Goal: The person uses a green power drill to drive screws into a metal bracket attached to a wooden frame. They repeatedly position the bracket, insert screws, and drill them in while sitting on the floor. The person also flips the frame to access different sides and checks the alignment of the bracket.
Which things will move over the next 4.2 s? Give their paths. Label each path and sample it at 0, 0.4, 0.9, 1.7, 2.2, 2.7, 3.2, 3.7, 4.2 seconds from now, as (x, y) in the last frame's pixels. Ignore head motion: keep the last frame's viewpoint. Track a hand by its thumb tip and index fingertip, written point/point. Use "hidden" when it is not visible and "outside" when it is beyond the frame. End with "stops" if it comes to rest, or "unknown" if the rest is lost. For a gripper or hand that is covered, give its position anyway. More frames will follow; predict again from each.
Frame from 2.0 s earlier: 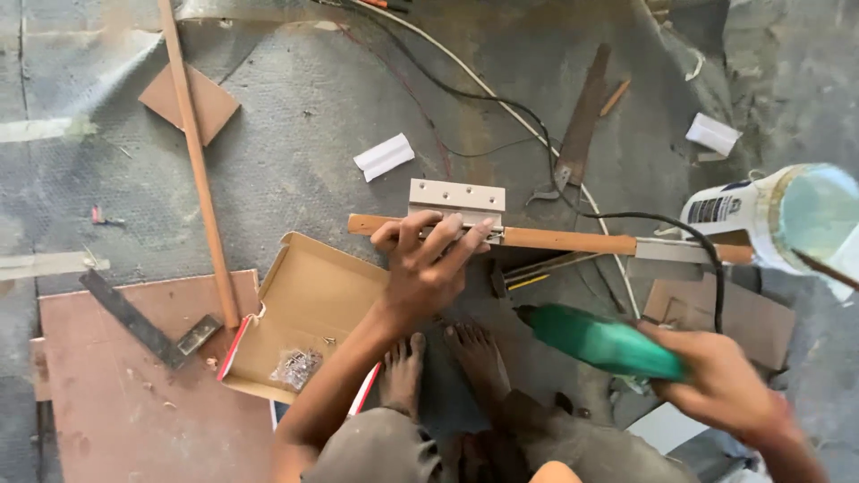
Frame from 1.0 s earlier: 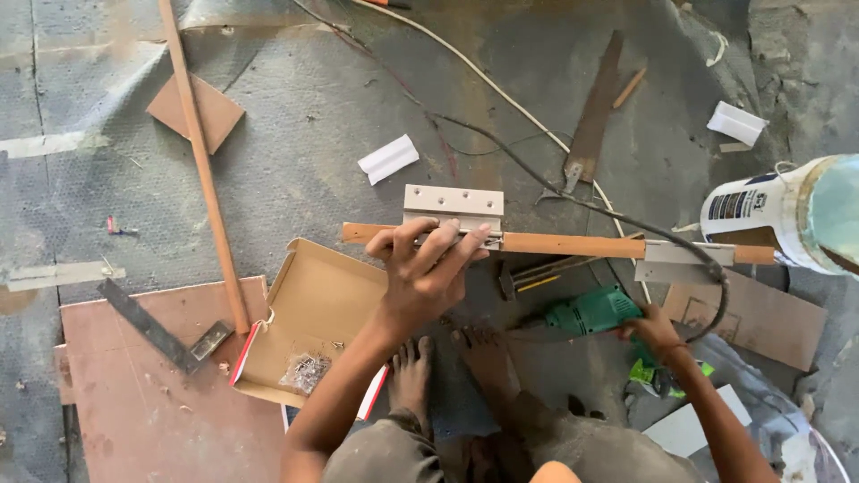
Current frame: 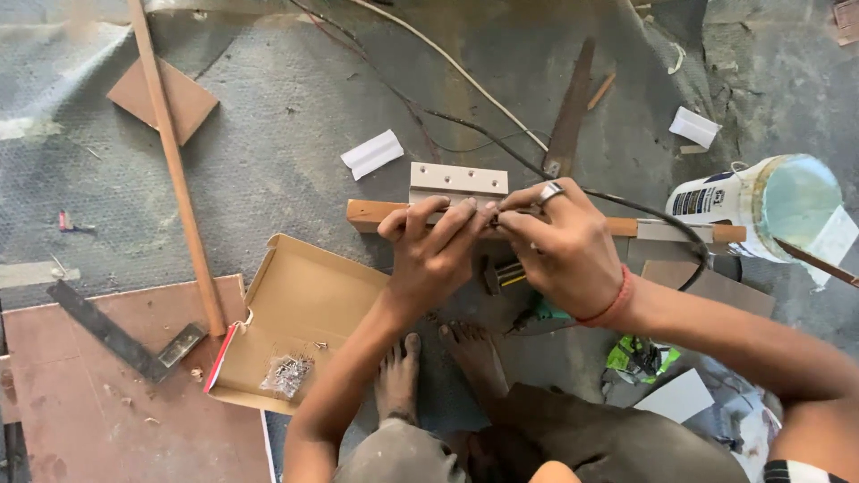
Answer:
green power drill: (548, 310) (548, 310) (548, 310) (548, 310) (548, 310) (548, 310) (548, 310) (581, 276) (562, 289)
wooden frame panel: (611, 227) (607, 227) (614, 226) (497, 234) (537, 227) (625, 227) (589, 219) (574, 214) (574, 207)
metal hinge bracket: (459, 186) (460, 188) (465, 186) (473, 184) (474, 188) (476, 188) (478, 185) (481, 183) (468, 170)
left hand: (471, 231)/(486, 205) (473, 230)/(481, 203) (477, 226)/(482, 202) (487, 227)/(482, 209) (490, 232)/(496, 212) (502, 232)/(501, 207) (502, 226)/(504, 207) (508, 221)/(510, 204) (486, 207)/(490, 189)
right hand: (513, 229)/(503, 215) (527, 247)/(495, 215) (522, 240)/(503, 213) (513, 225)/(520, 218) (538, 232)/(537, 207) (530, 232)/(531, 206) (565, 287)/(568, 277) (594, 285)/(608, 256) (571, 311)/(566, 272)

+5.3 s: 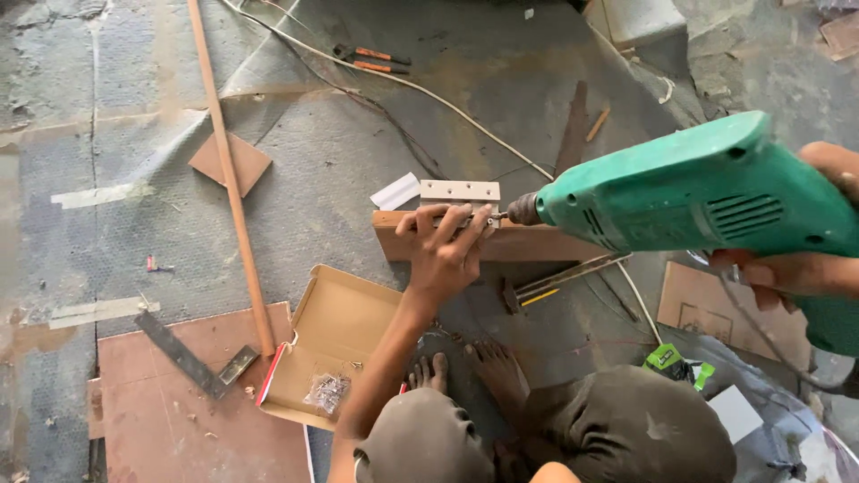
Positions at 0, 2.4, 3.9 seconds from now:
wooden frame panel: (544, 243) (551, 241) (410, 235)
left hand: (479, 233)/(487, 211) (490, 235)/(498, 212) (492, 245)/(499, 233)

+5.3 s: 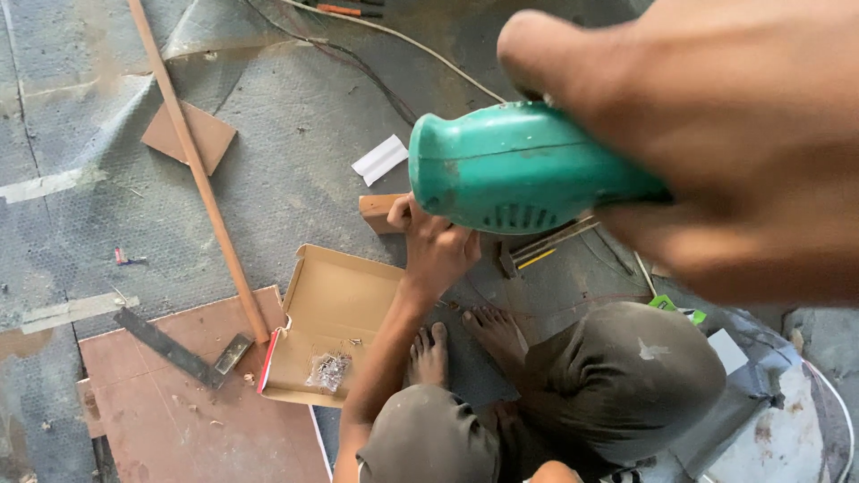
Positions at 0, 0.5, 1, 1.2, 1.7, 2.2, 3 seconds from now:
green power drill: (517, 168) (532, 160) (543, 168) (522, 191) (530, 193) (483, 185) (490, 229)
metal hinge bracket: hidden (420, 172) (436, 171) (439, 174) (445, 174) (455, 174) (471, 173)
left hand: (473, 221)/(480, 210) (472, 227)/(475, 210) (471, 225)/(477, 209) (479, 235)/(484, 211) (488, 233)/(488, 212) (483, 232)/(478, 207) (455, 215)/(435, 166)
right hand: (634, 205)/(586, 126) (656, 199)/(586, 140) (645, 204)/(604, 160) (644, 202)/(595, 164) (640, 202)/(583, 163) (653, 198)/(605, 161) (620, 273)/(579, 203)

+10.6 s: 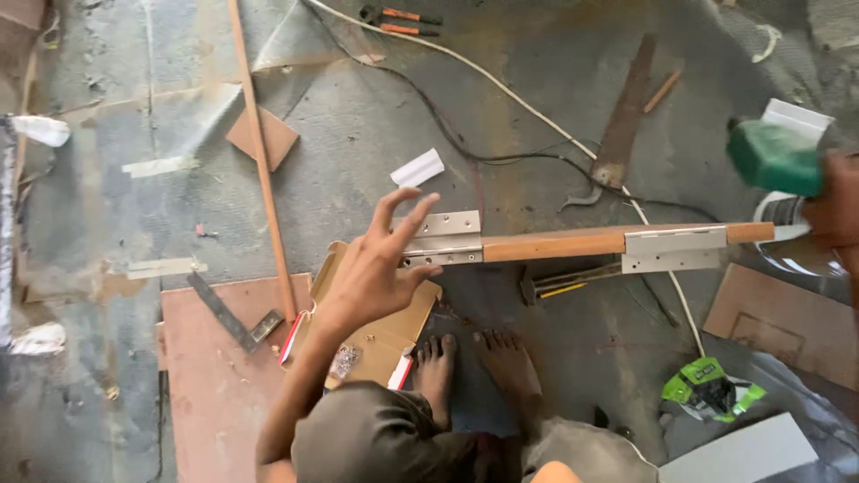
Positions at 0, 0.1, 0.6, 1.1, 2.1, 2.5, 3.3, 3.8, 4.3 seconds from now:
green power drill: (776, 158) (739, 164) (662, 133) (644, 166) stops
wooden frame panel: (564, 246) (572, 241) (570, 230) (549, 225) (558, 229) (551, 232) (586, 229) (582, 238) (583, 222)
metal hinge bracket: (446, 235) (446, 233) (443, 229) (432, 224) (442, 233) (440, 242) (449, 245) (460, 241) (446, 208)
left hand: (440, 271)/(433, 193) (441, 270)/(421, 186) (428, 259)/(399, 206) (436, 251)/(392, 213) (406, 255)/(394, 209) (407, 259)/(405, 228) (408, 250)/(408, 239) (404, 265)/(411, 244) (395, 240)/(395, 217)
right hand: (797, 195)/(804, 186) (774, 195)/(782, 187) (673, 179)/(685, 168) (649, 276)/(643, 249) (455, 252)/(458, 211) (453, 259)/(455, 221) (486, 247)/(462, 215) (480, 239)/(471, 227) (477, 204)/(477, 192)

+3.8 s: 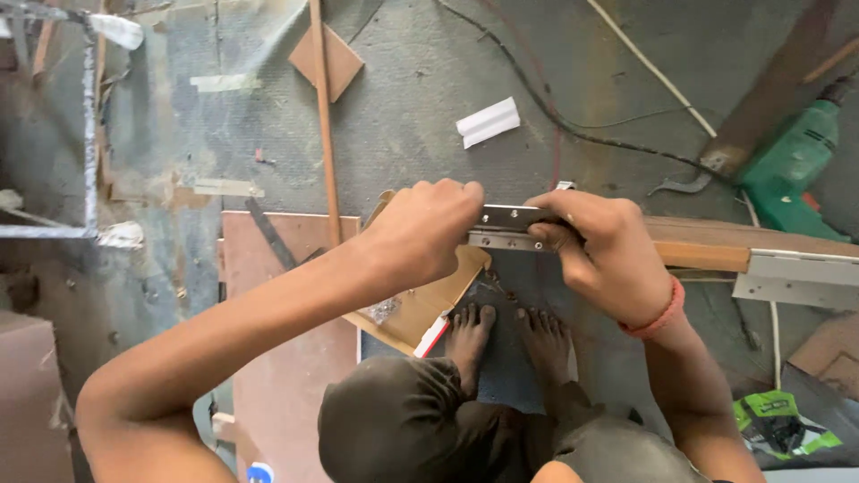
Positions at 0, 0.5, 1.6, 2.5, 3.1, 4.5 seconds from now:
wooden frame panel: (671, 248) (678, 228) (667, 198) (631, 201) (624, 206) (645, 201)
metal hinge bracket: (513, 225) (501, 185) (523, 153) (539, 150) (530, 160) (518, 156)
hammer: (701, 276) (701, 276) (627, 296) (570, 211) (561, 216) (559, 220)
left hand: (445, 242)/(456, 220) (439, 213)/(443, 187) (475, 187)/(460, 162) (459, 198)/(460, 162) (459, 201)/(459, 169) (457, 205)/(454, 172)
right hand: (537, 229)/(529, 213) (541, 185)/(543, 171) (644, 319)/(646, 310) (594, 256)/(625, 239) (602, 262)/(630, 250) (603, 266)/(632, 262)

